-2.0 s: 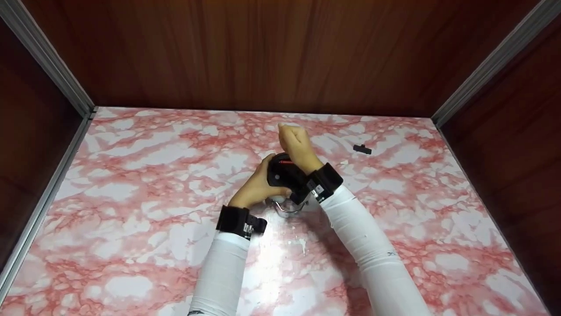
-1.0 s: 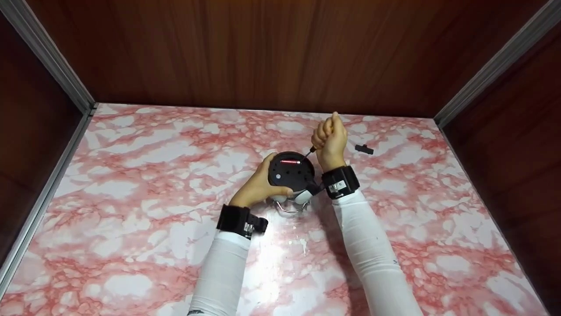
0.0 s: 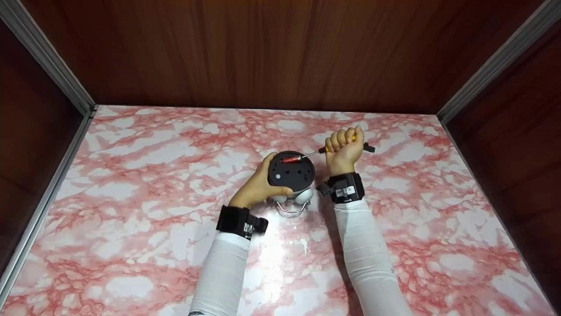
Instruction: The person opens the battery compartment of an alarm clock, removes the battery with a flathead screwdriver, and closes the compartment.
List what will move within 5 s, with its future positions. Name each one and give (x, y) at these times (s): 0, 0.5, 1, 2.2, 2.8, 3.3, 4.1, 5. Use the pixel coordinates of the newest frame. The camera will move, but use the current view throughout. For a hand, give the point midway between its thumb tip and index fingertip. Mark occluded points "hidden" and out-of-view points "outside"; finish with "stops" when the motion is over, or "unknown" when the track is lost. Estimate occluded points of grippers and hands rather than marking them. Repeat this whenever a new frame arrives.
yellow flathead screwdriver: (333, 147) (333, 148) (333, 149) (343, 149) (341, 146) (332, 152) (330, 160) (337, 153)

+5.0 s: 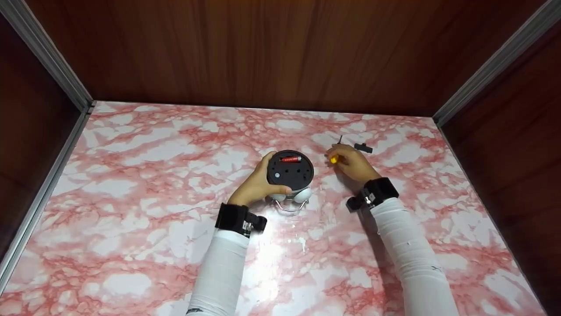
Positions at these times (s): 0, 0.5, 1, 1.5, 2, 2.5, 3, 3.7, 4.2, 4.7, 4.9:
yellow flathead screwdriver: (336, 153) (342, 152) (344, 151) stops
red battery: (291, 159) (291, 159) (291, 159) (291, 159) (291, 159) (291, 159) (291, 159) (291, 160) (291, 161) (288, 164) (285, 169)
right hand: (335, 158) (342, 156) (344, 156) (344, 154) (344, 153) (342, 154) (315, 159) (306, 169) stops

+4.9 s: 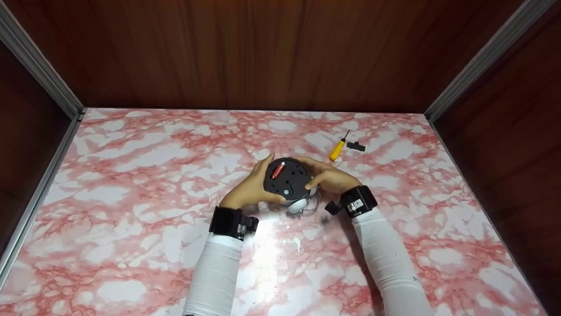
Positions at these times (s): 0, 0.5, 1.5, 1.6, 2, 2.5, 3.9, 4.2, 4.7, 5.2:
right hand: (300, 171) (301, 171) (301, 168) (299, 166) (291, 163) (277, 171) (279, 173) (279, 173) (280, 173) (290, 165)

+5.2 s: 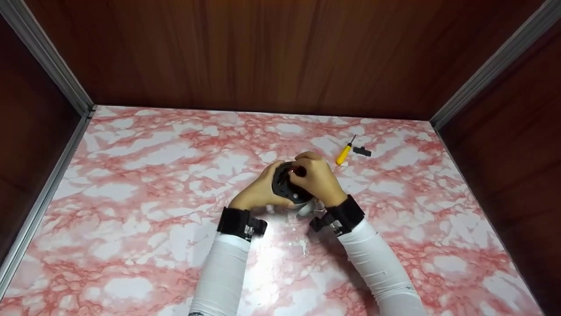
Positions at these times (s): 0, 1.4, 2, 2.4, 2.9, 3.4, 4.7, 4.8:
red battery: (295, 170) (345, 154) (361, 159) (364, 161) stops
right hand: (298, 168) (345, 153) (358, 158) (364, 162) (365, 161) (364, 160) (358, 155) (350, 156)

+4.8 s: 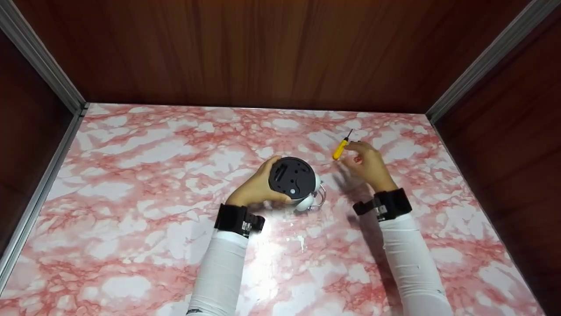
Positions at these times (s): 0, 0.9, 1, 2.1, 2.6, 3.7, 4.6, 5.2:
left hand: (290, 175) (290, 174) (290, 174) (281, 166) stops
right hand: (346, 151) (307, 174) (307, 174) (304, 176) (299, 177) (320, 165) (363, 139) (358, 143)

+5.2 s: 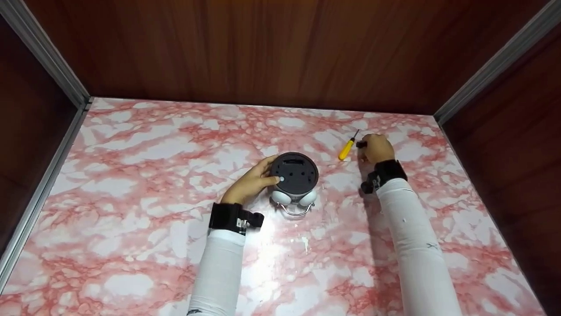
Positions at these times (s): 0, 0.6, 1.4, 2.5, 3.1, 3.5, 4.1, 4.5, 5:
black battery cover: (363, 144) (363, 145) (364, 146) (346, 142) (325, 145) (309, 149) (296, 156) (294, 160) (294, 161)
right hand: (365, 144) (365, 145) (368, 148) (348, 137) (328, 139) (314, 143) (300, 150) (297, 154) (296, 154)

